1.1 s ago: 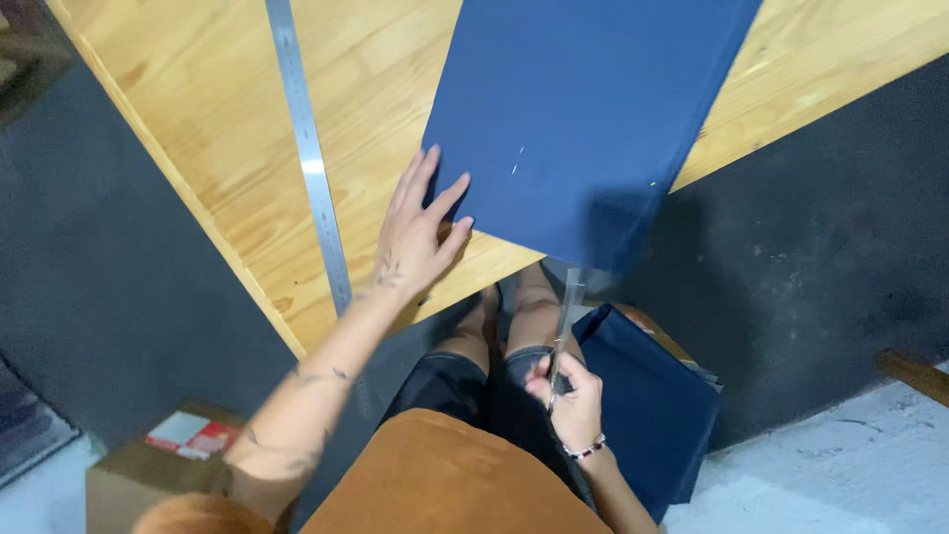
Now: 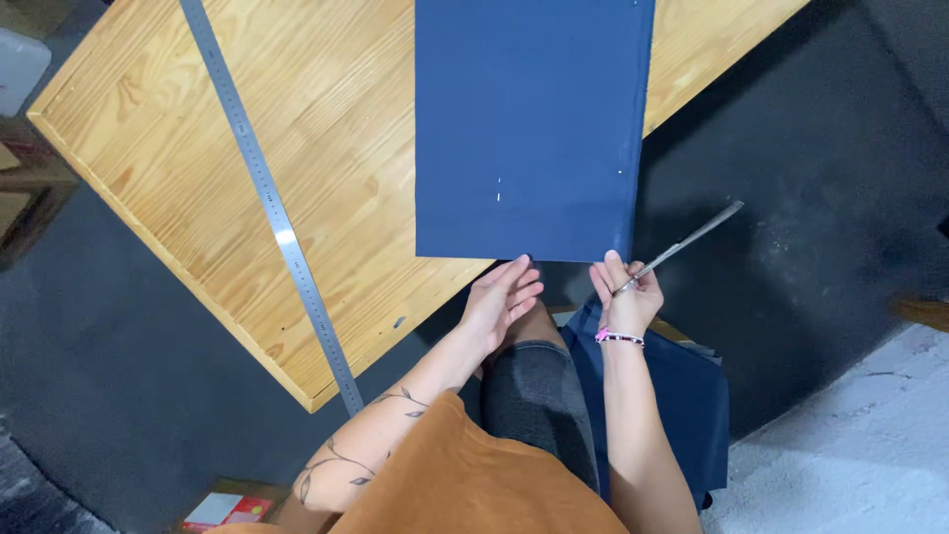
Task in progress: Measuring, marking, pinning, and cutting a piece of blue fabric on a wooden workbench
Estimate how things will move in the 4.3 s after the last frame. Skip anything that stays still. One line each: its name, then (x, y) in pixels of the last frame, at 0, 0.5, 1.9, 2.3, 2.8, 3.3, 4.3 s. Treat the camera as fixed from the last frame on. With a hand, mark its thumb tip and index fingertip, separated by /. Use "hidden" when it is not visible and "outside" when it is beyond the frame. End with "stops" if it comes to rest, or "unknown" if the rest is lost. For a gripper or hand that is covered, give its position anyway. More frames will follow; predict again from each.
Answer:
blue fabric piece with white marks: (529, 119) (525, 106) (522, 145) stops
metal scissors: (670, 252) (665, 251) (499, 293) (496, 292) (497, 293) (497, 292) (500, 282)
left hand: (528, 257)/(528, 263) (510, 253)/(512, 258) (475, 200)/(490, 162) stops
right hand: (608, 251)/(625, 269) (624, 255)/(627, 271) (475, 333)/(491, 333) (469, 330)/(486, 337) (472, 332)/(493, 340) (472, 330)/(498, 339) (479, 317)/(479, 322)

